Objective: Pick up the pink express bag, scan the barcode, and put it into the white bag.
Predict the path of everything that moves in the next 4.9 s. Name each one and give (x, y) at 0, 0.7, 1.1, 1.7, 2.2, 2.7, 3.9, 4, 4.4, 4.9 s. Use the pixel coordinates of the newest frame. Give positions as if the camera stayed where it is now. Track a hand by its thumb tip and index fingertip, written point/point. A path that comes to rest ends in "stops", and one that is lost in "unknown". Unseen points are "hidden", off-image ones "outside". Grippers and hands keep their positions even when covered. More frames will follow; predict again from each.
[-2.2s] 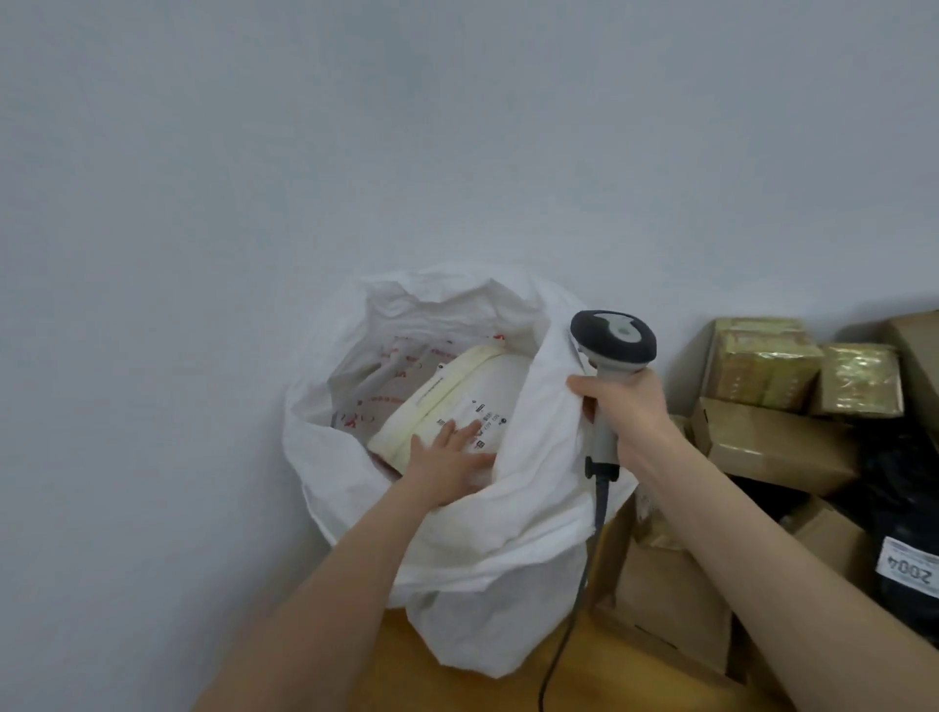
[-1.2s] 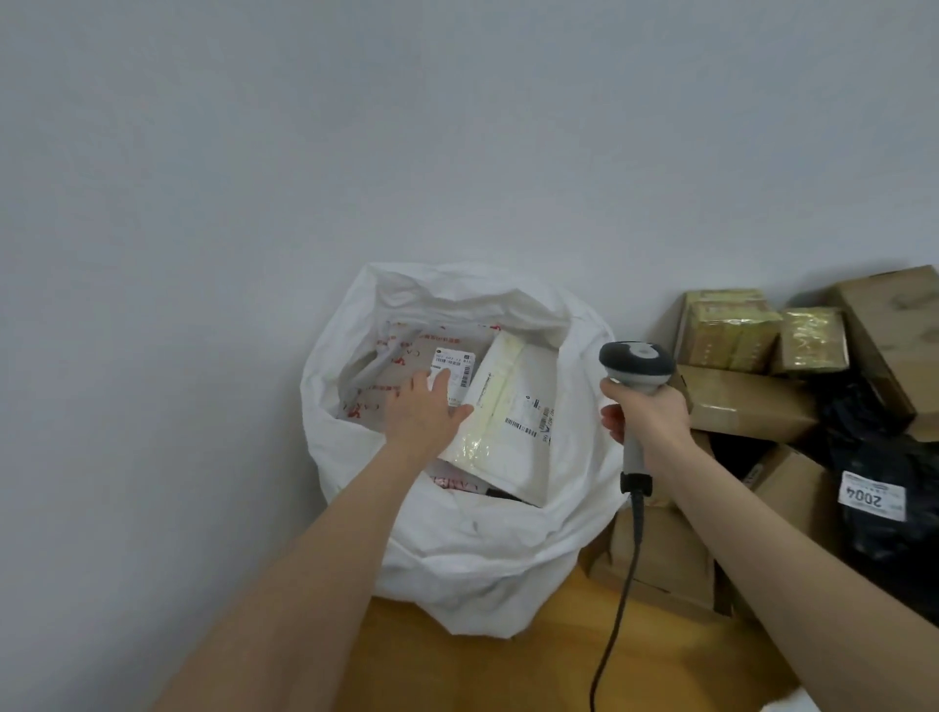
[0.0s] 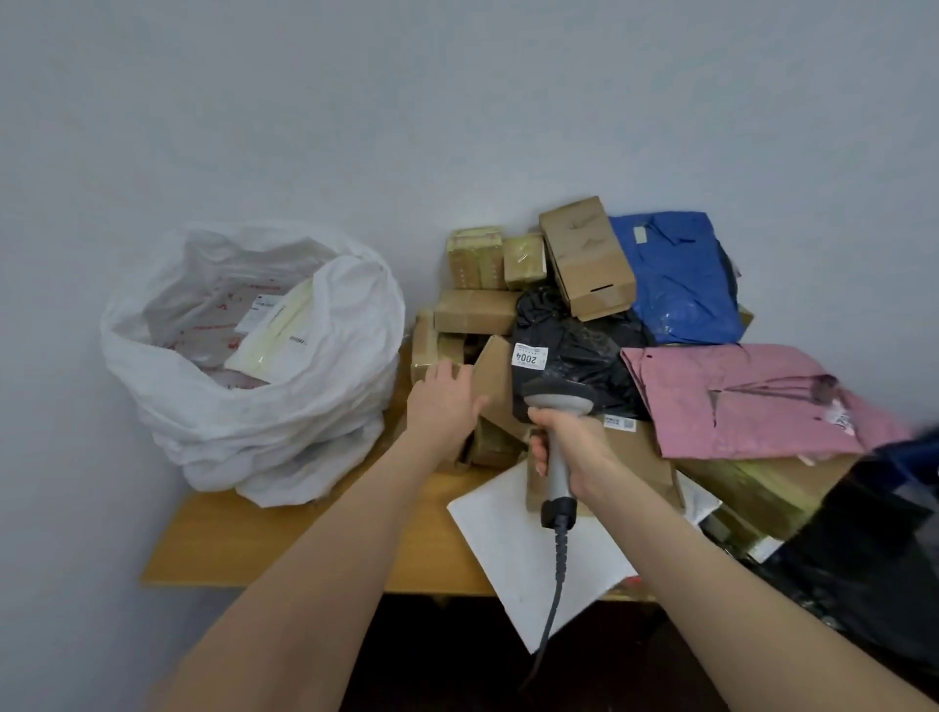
handheld barcode scanner: (559, 424) (752, 360) (836, 363) (870, 332) (802, 321) (713, 309) (656, 415) (656, 417) (658, 424) (647, 431)
pink express bag: (748, 401) (748, 401) (754, 397) (769, 288) (686, 276) (604, 367) (533, 339) (532, 342) (520, 345) (510, 348)
left hand: (485, 393)/(467, 368) (676, 418)/(649, 361) (714, 453)/(725, 400) (698, 263)/(689, 261) (573, 296)/(580, 296) (547, 301)/(522, 249) (477, 355)/(463, 346) (475, 357)/(462, 348) (464, 358)/(452, 353) (455, 364)/(443, 357)
right hand: (526, 415)/(530, 425) (715, 356)/(725, 359) (798, 357)/(807, 364) (827, 321)/(831, 331) (754, 318)/(769, 310) (672, 343)/(690, 310) (616, 418)/(622, 432) (616, 423)/(624, 438) (617, 427)/(627, 444) (606, 432)/(612, 443)

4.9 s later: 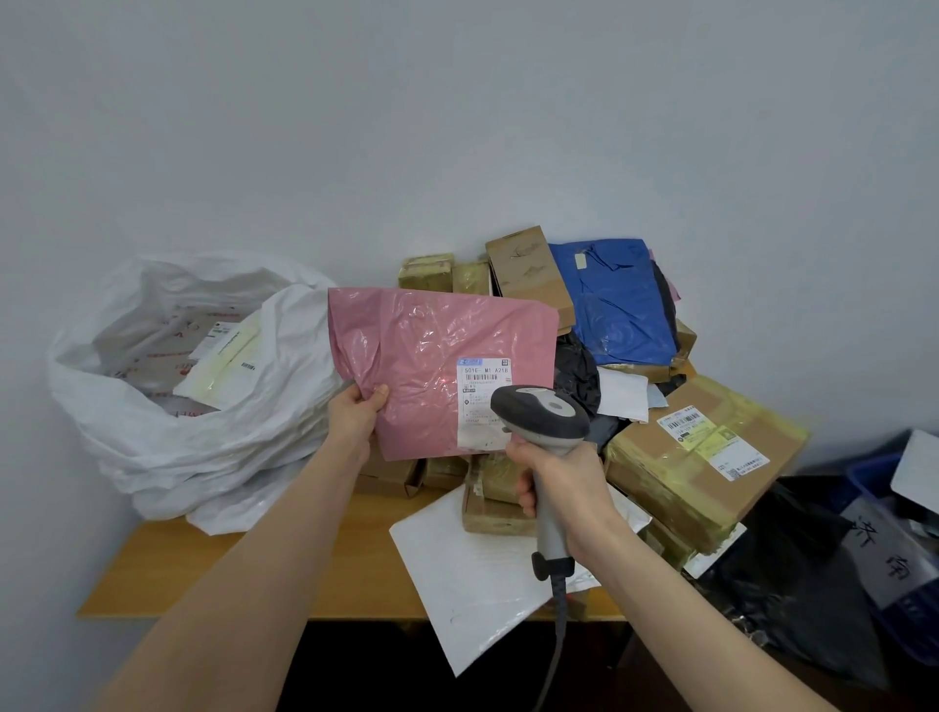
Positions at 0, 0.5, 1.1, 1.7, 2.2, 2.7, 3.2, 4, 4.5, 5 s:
handheld barcode scanner: (543, 448) (526, 452) (506, 449) (426, 400) (298, 312) (264, 289) (254, 281) (274, 303) (285, 332) (405, 420)
pink express bag: (443, 371) (430, 374) (417, 374) (349, 364) (129, 270) (157, 267) (172, 292) (217, 325) stops
left hand: (387, 388)/(378, 381) (373, 389)/(367, 383) (361, 388)/(356, 384) (287, 383)/(285, 381) (67, 291)/(70, 307) (112, 275)/(109, 287) (120, 271)/(107, 282) (258, 354)/(255, 330) (250, 332)/(237, 325) (364, 395)/(351, 368)
right hand: (506, 450)/(512, 460) (489, 456)/(496, 473) (470, 457)/(475, 467) (390, 398)/(393, 404) (269, 312)/(274, 316) (245, 288)/(244, 291) (235, 281)/(236, 285) (257, 304)/(257, 306) (265, 328)/(266, 332) (376, 414)/(377, 421)

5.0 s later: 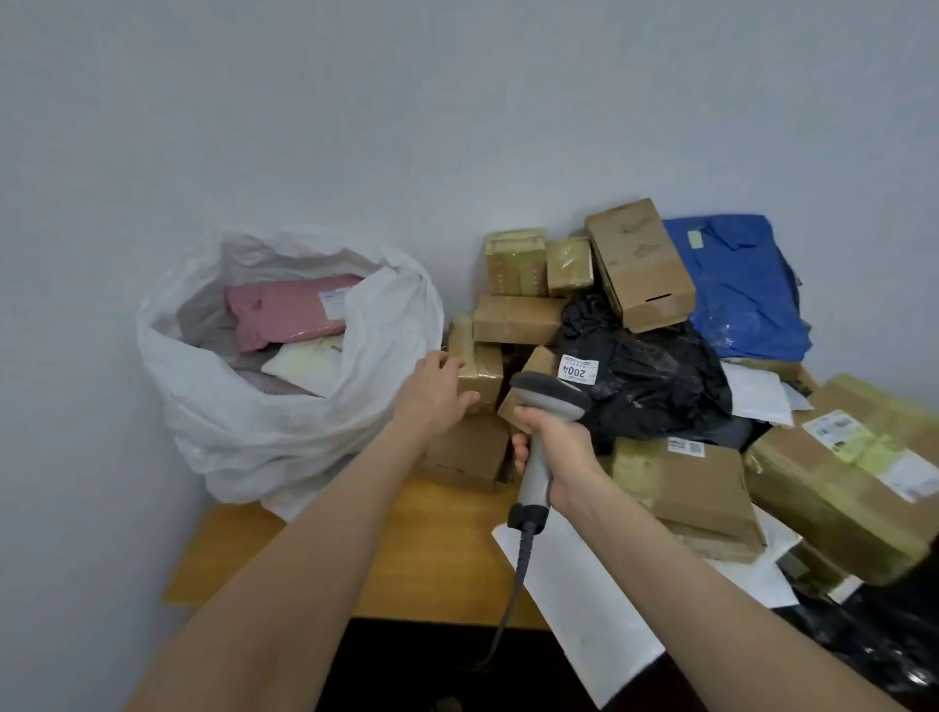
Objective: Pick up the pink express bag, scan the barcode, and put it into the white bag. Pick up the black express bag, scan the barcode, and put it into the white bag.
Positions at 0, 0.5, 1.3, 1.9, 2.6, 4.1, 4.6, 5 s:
handheld barcode scanner: (546, 423) (761, 430) (821, 331) (848, 274) (730, 333) (754, 411) (764, 423) (761, 425)
black express bag: (643, 374) (617, 366) (618, 284) (615, 282) (540, 360) (579, 367) stops
left hand: (477, 388)/(458, 356) (657, 443)/(629, 387) (646, 208)/(636, 216) (647, 171)/(670, 173) (546, 326)/(534, 330) (566, 352)/(577, 359) (562, 364)/(572, 364) (559, 362)/(571, 362)
right hand: (511, 414)/(512, 422) (718, 425)/(726, 435) (782, 316)/(781, 329) (802, 262)/(810, 264) (696, 324)/(691, 329) (707, 409)/(713, 430) (715, 421)/(723, 438) (707, 422)/(726, 445)

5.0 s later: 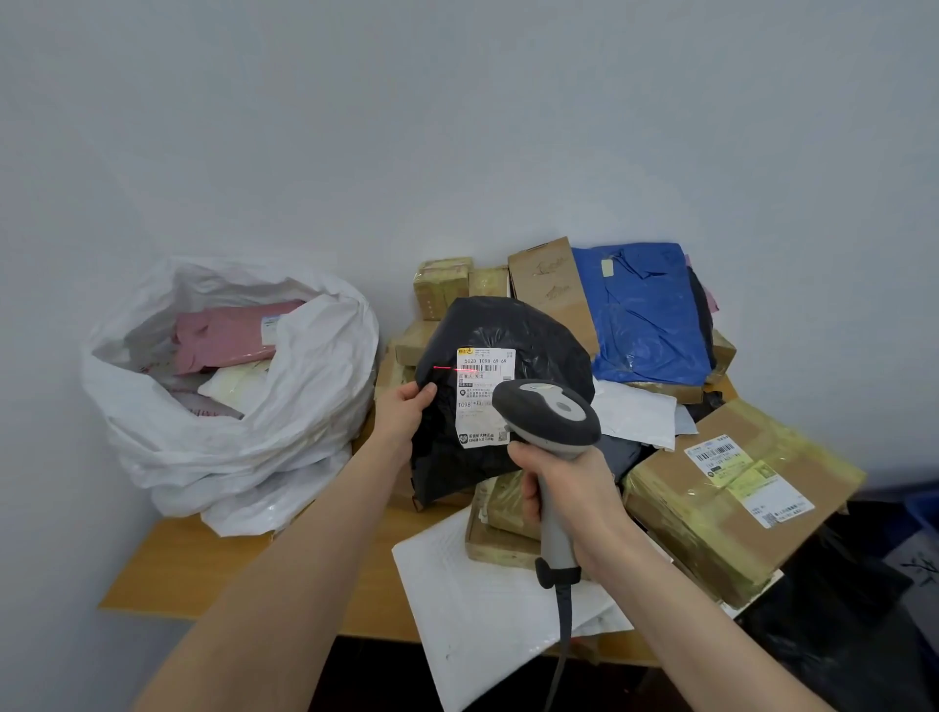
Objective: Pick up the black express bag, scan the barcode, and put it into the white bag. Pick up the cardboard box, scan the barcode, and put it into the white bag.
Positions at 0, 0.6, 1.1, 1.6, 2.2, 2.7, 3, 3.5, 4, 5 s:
handheld barcode scanner: (549, 451) (531, 441) (518, 434) (501, 443) (327, 377) (258, 310) (273, 308) (307, 344) (438, 442) (643, 444)
black express bag: (499, 392) (489, 385) (488, 382) (460, 391) (276, 345) (208, 323) (213, 330) (202, 327) (216, 335) (216, 335)
small taped cardboard box: (511, 505) (511, 505) (511, 505) (511, 505) (511, 505) (511, 505) (511, 505) (511, 505) (511, 505) (545, 465)
left hand: (433, 388)/(441, 387) (429, 377)/(437, 378) (430, 374)/(438, 375) (406, 384)/(413, 381) (216, 353)/(226, 349) (166, 312)/(161, 317) (247, 326)/(245, 306) (263, 326)/(254, 301) (398, 408)/(387, 380) (504, 399)/(492, 415)
right hand: (505, 448)/(516, 469) (490, 436)/(494, 459) (479, 431)/(484, 458) (461, 423)/(463, 441) (290, 361)/(294, 378) (237, 300)/(239, 310) (254, 300)/(256, 309) (284, 334)/(290, 345) (406, 426)/(412, 438) (604, 426)/(616, 439)

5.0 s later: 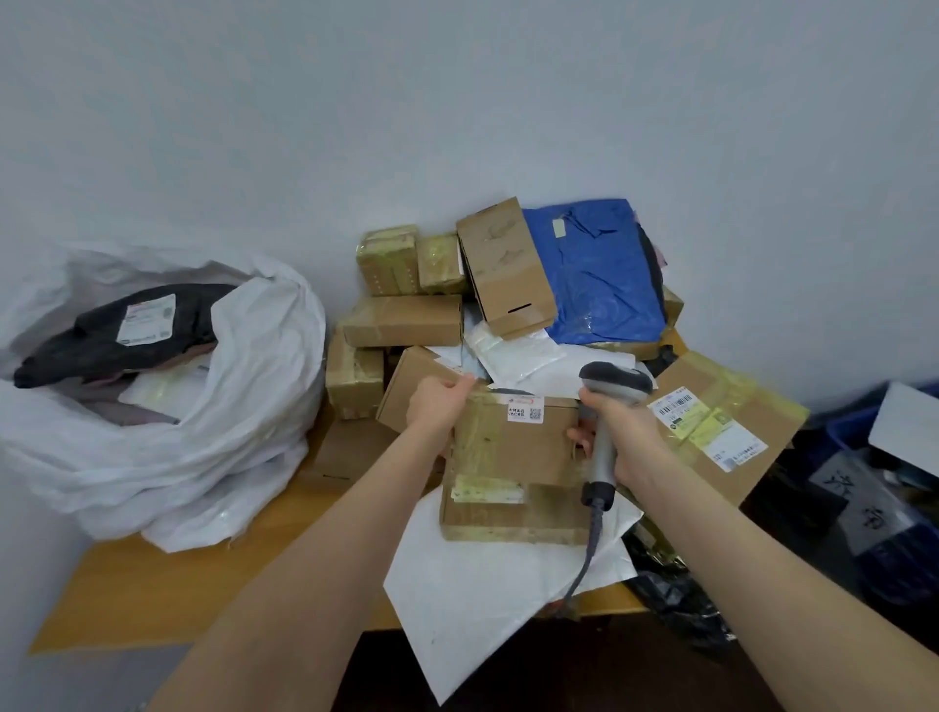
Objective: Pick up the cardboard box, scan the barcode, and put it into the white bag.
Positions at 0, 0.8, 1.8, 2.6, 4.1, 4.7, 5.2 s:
handheld barcode scanner: (612, 405) (654, 369) (582, 412) (581, 419) (272, 353) (192, 307) (225, 320)
small taped cardboard box: (516, 437) (548, 377) (520, 347) (506, 339) (192, 320) (124, 309) (123, 317)
left hand: (468, 374)/(456, 391) (494, 384)/(501, 376) (482, 365)/(458, 343) (465, 359)/(442, 337) (147, 348)/(118, 342) (127, 310)/(127, 301) (170, 300)/(171, 281)
right hand: (573, 391)/(584, 403) (605, 382)/(622, 376) (546, 412)/(554, 424) (541, 426)/(551, 442) (231, 344)/(240, 357) (164, 303)/(166, 312) (199, 314)/(203, 322)

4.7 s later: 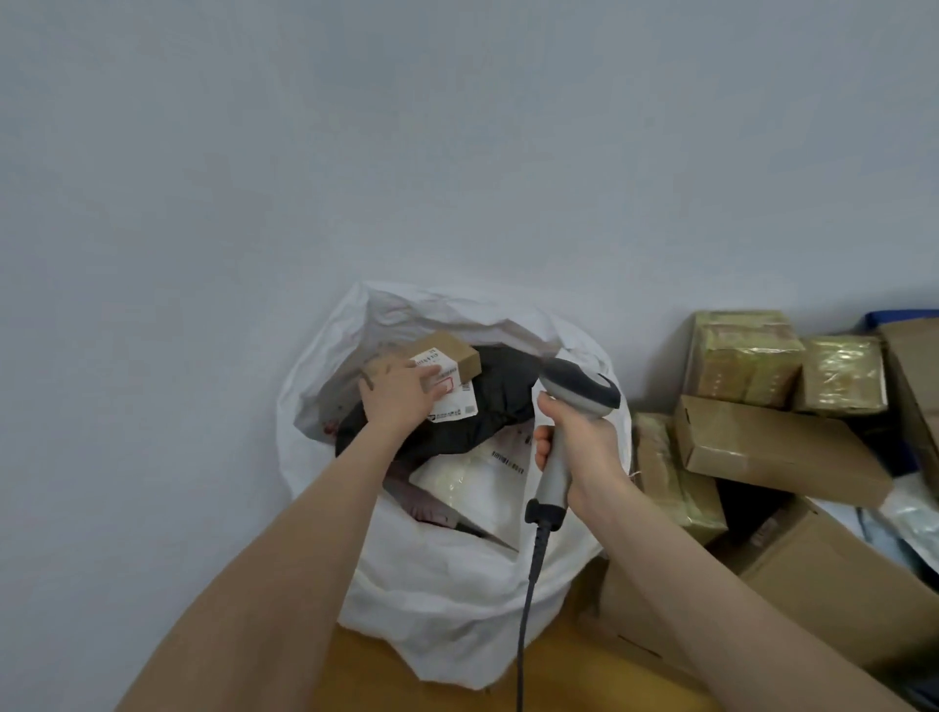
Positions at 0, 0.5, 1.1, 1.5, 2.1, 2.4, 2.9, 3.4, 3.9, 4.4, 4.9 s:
handheld barcode scanner: (572, 414) (618, 443) outside outside outside outside outside outside outside outside outside
left hand: (440, 377)/(433, 362) (499, 378)/(498, 353) (877, 647)/(854, 595) outside outside/(936, 705) outside outside/(938, 624) outside outside/(922, 686) outside/(913, 696) outside/(905, 691)
right hand: (536, 401)/(538, 414) (581, 426)/(584, 438) outside outside outside outside outside outside outside outside outside

